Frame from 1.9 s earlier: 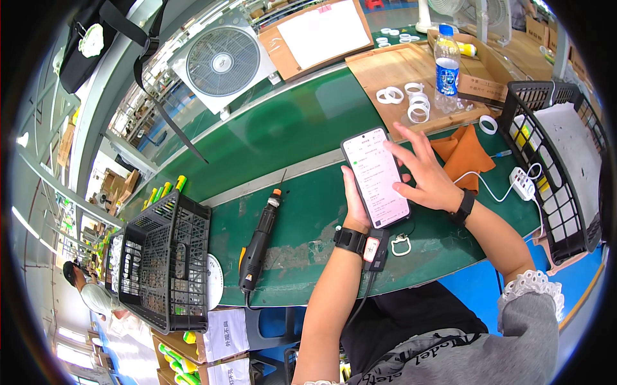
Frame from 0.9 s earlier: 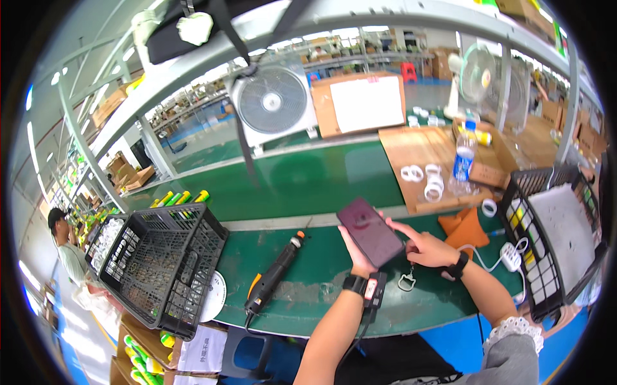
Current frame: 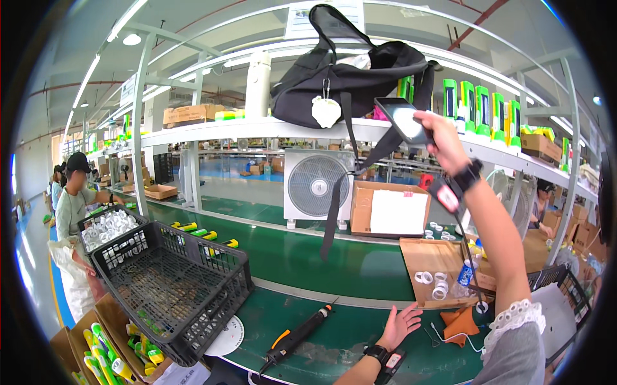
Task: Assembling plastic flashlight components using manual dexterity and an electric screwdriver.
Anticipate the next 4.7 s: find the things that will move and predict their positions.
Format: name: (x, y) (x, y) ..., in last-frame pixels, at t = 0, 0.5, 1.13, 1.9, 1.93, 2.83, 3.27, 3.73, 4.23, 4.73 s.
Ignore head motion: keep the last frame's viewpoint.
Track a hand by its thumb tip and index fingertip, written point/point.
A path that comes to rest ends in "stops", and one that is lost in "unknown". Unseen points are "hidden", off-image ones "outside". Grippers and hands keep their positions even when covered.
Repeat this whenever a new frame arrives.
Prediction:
black smartphone: (403, 120) (380, 112) (373, 114) hidden hidden hidden hidden hidden hidden hidden
left hand: (393, 305)/(416, 303) (397, 306)/(418, 304) (398, 304)/(417, 302) (410, 321)/(413, 322) (408, 321)/(411, 322) (405, 334)/(405, 327) (406, 331)/(405, 330) (411, 328)/(409, 327) (412, 324)/(410, 324) (437, 311)/(430, 287)
right hand: (427, 123)/(414, 115) (392, 105)/(389, 107) (382, 112)/(377, 107) (408, 330)/(402, 328) (406, 329)/(401, 328) (481, 258)/(484, 254) (473, 282)/(468, 280) (467, 281)/(462, 279) (484, 265)/(485, 265) (455, 275)/(454, 274)

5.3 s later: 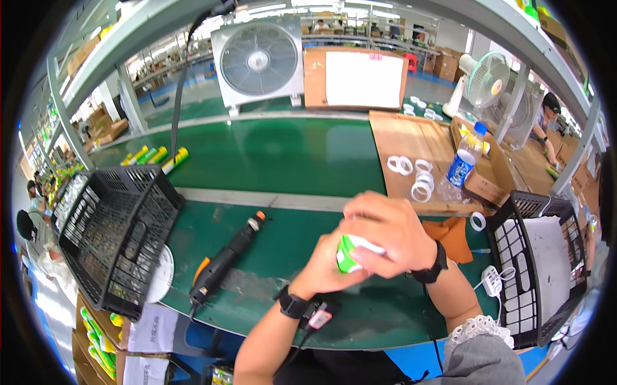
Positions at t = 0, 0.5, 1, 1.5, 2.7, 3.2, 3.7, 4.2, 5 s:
green and yellow flashlight: (349, 254) (344, 234) (345, 237) (336, 231) (343, 237) (345, 241) (353, 246) (350, 250) (355, 247)
white flashlight bezel ring: (367, 244) (362, 216) (377, 229) (387, 231) (363, 222) (387, 218) (382, 224) (369, 224) (360, 239)
left hand: (369, 271)/(368, 229) (365, 244)/(339, 206) (366, 249)/(341, 214) (359, 239)/(325, 214) (361, 250)/(330, 219) (363, 258)/(329, 216) (359, 256)/(341, 217) (354, 255)/(341, 221) (370, 274)/(360, 210)
right hand: (352, 252)/(347, 233) (345, 235)/(340, 206) (363, 254)/(352, 216) (377, 252)/(363, 221) (354, 253)/(346, 211) (370, 244)/(375, 215) (368, 254)/(369, 221) (375, 245)/(360, 202) (373, 260)/(346, 225)

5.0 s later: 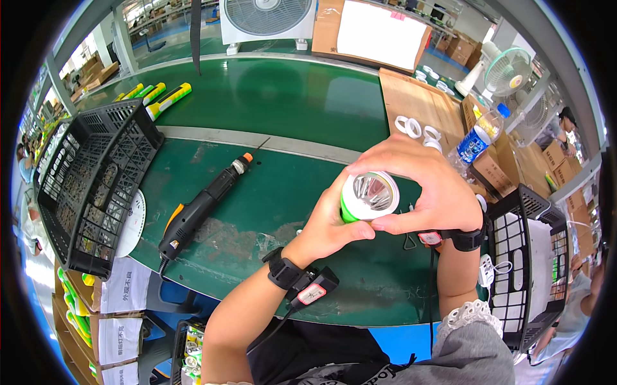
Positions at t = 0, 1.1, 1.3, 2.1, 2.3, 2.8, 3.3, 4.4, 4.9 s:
green and yellow flashlight: (361, 203) (364, 204) (365, 203) (366, 200) (370, 199) (374, 195) stops
left hand: (377, 239)/(369, 161) (381, 241)/(376, 168) (382, 241)/(376, 169) (388, 232)/(378, 161) (395, 231)/(385, 162) (400, 223)/(390, 162) (401, 222)/(387, 163) (400, 223)/(384, 165) (401, 222)/(382, 166)
right hand: (382, 223)/(358, 173) (389, 223)/(367, 169) (387, 225)/(367, 169) (394, 217)/(368, 173) (394, 221)/(363, 184) (381, 213)/(372, 175) (385, 216)/(368, 177) (378, 213)/(378, 174) (379, 220)/(362, 180)

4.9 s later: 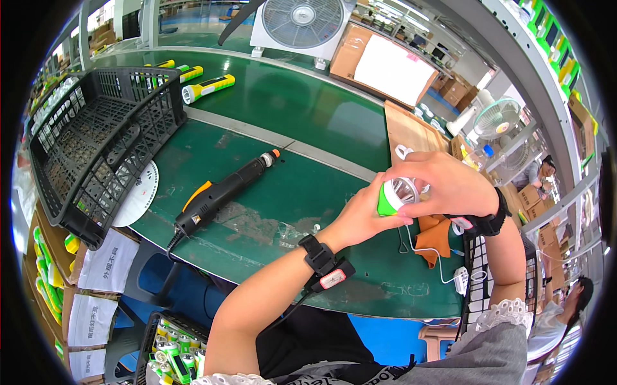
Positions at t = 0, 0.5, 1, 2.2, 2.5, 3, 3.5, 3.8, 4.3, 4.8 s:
green and yellow flashlight: (390, 199) (392, 202) (391, 202) (385, 207) (366, 210) (363, 191) (366, 200) (372, 204) (380, 216) (387, 209)
white flashlight bezel ring: (401, 193) (403, 194) (402, 194) (393, 198) (373, 168) (355, 154) (388, 197) (388, 201) (404, 204) (408, 200)
left hand: (410, 222)/(398, 178) (412, 224)/(401, 180) (402, 223)/(400, 184) (403, 211)/(395, 188) (387, 190)/(385, 175) (342, 159)/(367, 163) (385, 211)/(377, 187) (388, 229)/(388, 204) (403, 231)/(409, 182) (408, 224)/(407, 185)
right hand: (403, 213)/(393, 183) (404, 217)/(395, 185) (403, 220)/(393, 184) (385, 197)/(390, 184) (395, 163)/(386, 157) (356, 230)/(373, 194) (377, 211)/(392, 178) (373, 214)/(386, 189) (420, 214)/(395, 202) (419, 214)/(397, 194)

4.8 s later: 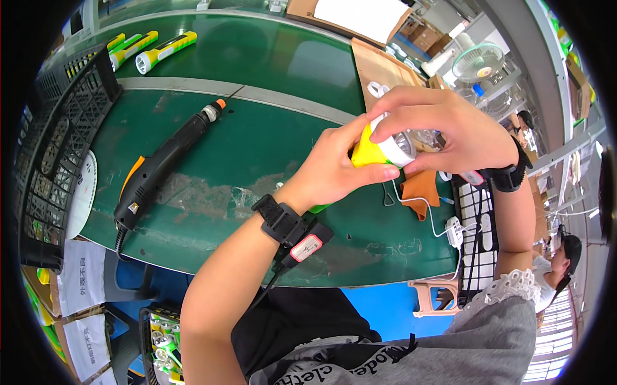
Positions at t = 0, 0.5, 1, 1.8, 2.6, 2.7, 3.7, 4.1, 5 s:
green and yellow flashlight: (366, 157) (368, 157) (370, 156) (382, 159) (354, 157) (352, 155) (322, 155) (326, 157) (341, 152)
white flashlight bezel ring: (395, 144) (394, 147) (393, 150) (395, 142) (372, 127) (379, 124) (314, 105) (309, 102) (362, 139)
left hand: (397, 176)/(390, 125) (395, 171)/(391, 130) (387, 155)/(384, 125) (401, 178)/(383, 133) (385, 158)/(368, 115) (383, 158)/(367, 115) (291, 101)/(323, 100) (306, 100)/(323, 94) (369, 175)/(352, 126)
right hand: (411, 163)/(382, 136) (404, 167)/(376, 131) (379, 168)/(368, 124) (390, 151)/(390, 127) (404, 116)/(392, 111) (396, 121)/(386, 111) (318, 199)/(329, 143) (325, 192)/(317, 155) (354, 166)/(363, 124)

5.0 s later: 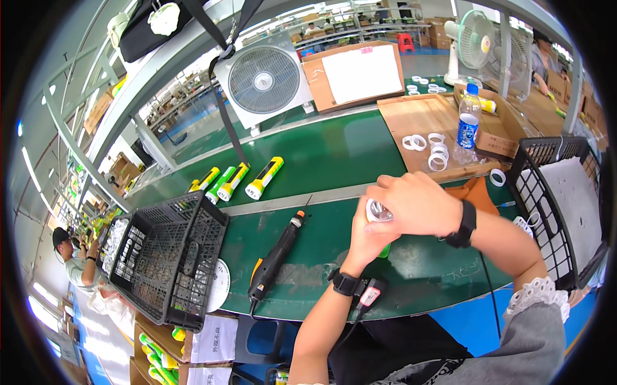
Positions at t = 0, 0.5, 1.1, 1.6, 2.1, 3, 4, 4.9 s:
green and yellow flashlight: (379, 219) (383, 220) (383, 221) hidden hidden (389, 231) (385, 232) (385, 222)
white flashlight bezel ring: (379, 210) (385, 209) (384, 208) hidden hidden (392, 222) (377, 199) (375, 187)
left hand: (405, 226)/(380, 198) (408, 225)/(401, 206) (409, 223)/(400, 203) (404, 215)/(391, 197) (403, 215)/(394, 201) (414, 224)/(407, 213) (401, 212)/(395, 208) (368, 198)/(369, 187)
right hand: (379, 229)/(377, 199) (400, 226)/(381, 203) (397, 228)/(377, 208) (371, 222)/(367, 211) (376, 225)/(372, 218) (390, 226)/(382, 214) (359, 184)/(372, 190) (384, 233)/(374, 218)

